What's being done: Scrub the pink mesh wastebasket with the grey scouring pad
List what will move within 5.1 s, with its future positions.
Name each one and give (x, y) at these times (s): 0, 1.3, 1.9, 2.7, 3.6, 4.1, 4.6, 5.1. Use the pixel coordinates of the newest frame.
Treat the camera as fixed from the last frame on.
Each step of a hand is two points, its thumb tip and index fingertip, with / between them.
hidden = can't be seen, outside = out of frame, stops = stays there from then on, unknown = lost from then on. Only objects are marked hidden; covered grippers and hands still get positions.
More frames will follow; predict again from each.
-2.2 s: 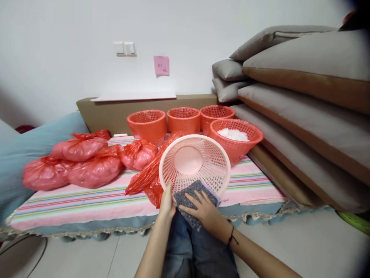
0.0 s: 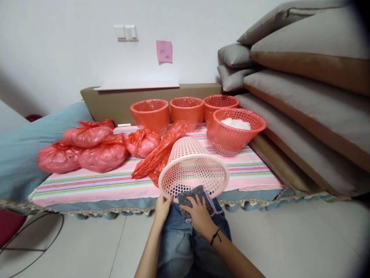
pink mesh wastebasket: (193, 170) (188, 170) (196, 177) (204, 174) (202, 173) (194, 175) (191, 175) (187, 175)
grey scouring pad: (195, 202) (202, 196) (191, 208) (191, 165) (202, 201) (204, 205) (187, 167) (182, 175)
left hand: (175, 194)/(171, 193) (171, 196)/(168, 194) (171, 197)/(171, 194) (177, 195)/(177, 193) (176, 196)/(176, 195) (165, 193)/(164, 194) (165, 193)/(164, 198) (162, 196)/(163, 199)
right hand: (190, 215)/(179, 206) (198, 208)/(187, 198) (198, 221)/(180, 205) (189, 170)/(184, 160) (194, 215)/(190, 200) (199, 218)/(190, 212) (186, 164)/(183, 159) (176, 182)/(174, 179)

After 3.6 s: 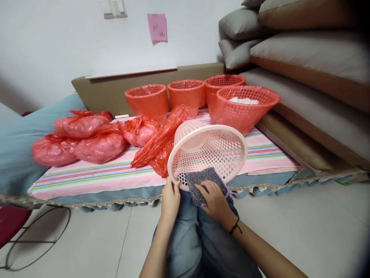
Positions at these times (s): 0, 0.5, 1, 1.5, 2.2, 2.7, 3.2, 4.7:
pink mesh wastebasket: (206, 154) (196, 156) (193, 155) (189, 156) (192, 153) stops
grey scouring pad: (206, 185) (209, 190) (188, 150) (183, 161) (194, 175) (204, 185) (199, 190) (197, 198)
left hand: (177, 181)/(178, 180) (165, 178)/(164, 180) (164, 178)/(164, 183) (161, 181)/(163, 185) (183, 168)/(186, 164) (192, 179)/(192, 173) (187, 187)/(187, 175) (190, 198)/(186, 195)
right hand: (198, 201)/(193, 185) (205, 203)/(194, 197) (187, 147)/(183, 143) (177, 168)/(175, 165) (193, 166)/(191, 161) (208, 165)/(206, 161) (210, 190)/(204, 181) (211, 193)/(209, 191)

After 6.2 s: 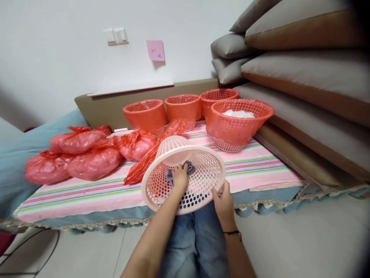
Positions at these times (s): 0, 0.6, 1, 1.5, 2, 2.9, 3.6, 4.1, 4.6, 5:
pink mesh wastebasket: (183, 175) (186, 180) (182, 180) (177, 180) (178, 177) (179, 177) (182, 178) stops
grey scouring pad: (180, 171) (192, 207) (178, 169) (178, 166) (179, 164) (180, 168) (183, 193) (187, 210) (190, 217) (193, 225)
left hand: (186, 170)/(187, 166) (197, 214)/(202, 206) (179, 171)/(179, 163) (182, 165)/(184, 159) (183, 166)/(186, 159) (184, 169)/(186, 163) (189, 199)/(193, 187) (192, 219)/(198, 203) (197, 227)/(201, 209) (197, 234)/(206, 216)
right hand: (214, 187)/(218, 180) (211, 189)/(210, 188) (210, 189)/(209, 187) (207, 189)/(206, 185) (205, 189)/(205, 185) (203, 197)/(203, 186) (206, 192)/(206, 185) (209, 190)/(205, 191) unknown

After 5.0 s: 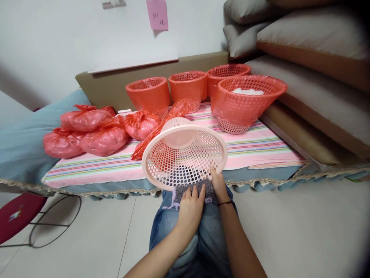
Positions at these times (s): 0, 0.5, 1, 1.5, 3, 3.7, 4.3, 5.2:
pink mesh wastebasket: (184, 154) (178, 155) (179, 155) (182, 156) (189, 154) (195, 152) (191, 151) (195, 150)
grey scouring pad: (193, 192) (184, 155) (185, 154) (183, 140) (187, 188) (193, 199) (189, 138) hidden
left hand: (196, 198)/(204, 185) (183, 159)/(187, 148) (188, 152)/(190, 147) (188, 142)/(191, 136) (191, 194)/(199, 184) (197, 204)/(206, 193) (191, 140)/(194, 132) unknown
right hand: (211, 164)/(205, 166) (206, 164)/(207, 158) (205, 169)/(206, 162) (214, 161)/(212, 158) (217, 167)/(215, 167) (217, 168)/(215, 168) (204, 175)/(203, 169) (222, 152)/(227, 147)

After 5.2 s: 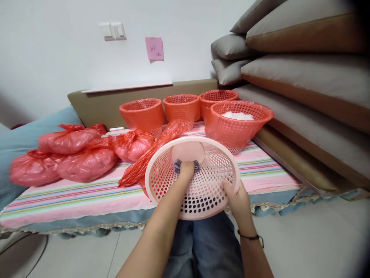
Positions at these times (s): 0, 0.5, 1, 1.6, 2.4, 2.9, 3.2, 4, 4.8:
pink mesh wastebasket: (192, 177) (185, 181) (186, 174) (186, 174) (178, 177) (181, 181) (180, 172) (185, 173) (178, 180)
grey scouring pad: hidden hidden (184, 189) (193, 199) (184, 167) (185, 178) (186, 188) (191, 229) (186, 164)
right hand: (223, 181)/(227, 174) (184, 144)/(174, 136) (185, 137)/(176, 130) (188, 139)/(180, 133) (215, 160)/(211, 152) (185, 141)/(170, 133) (183, 131)/(175, 124) (188, 135)/(181, 129) (217, 160)/(208, 149)

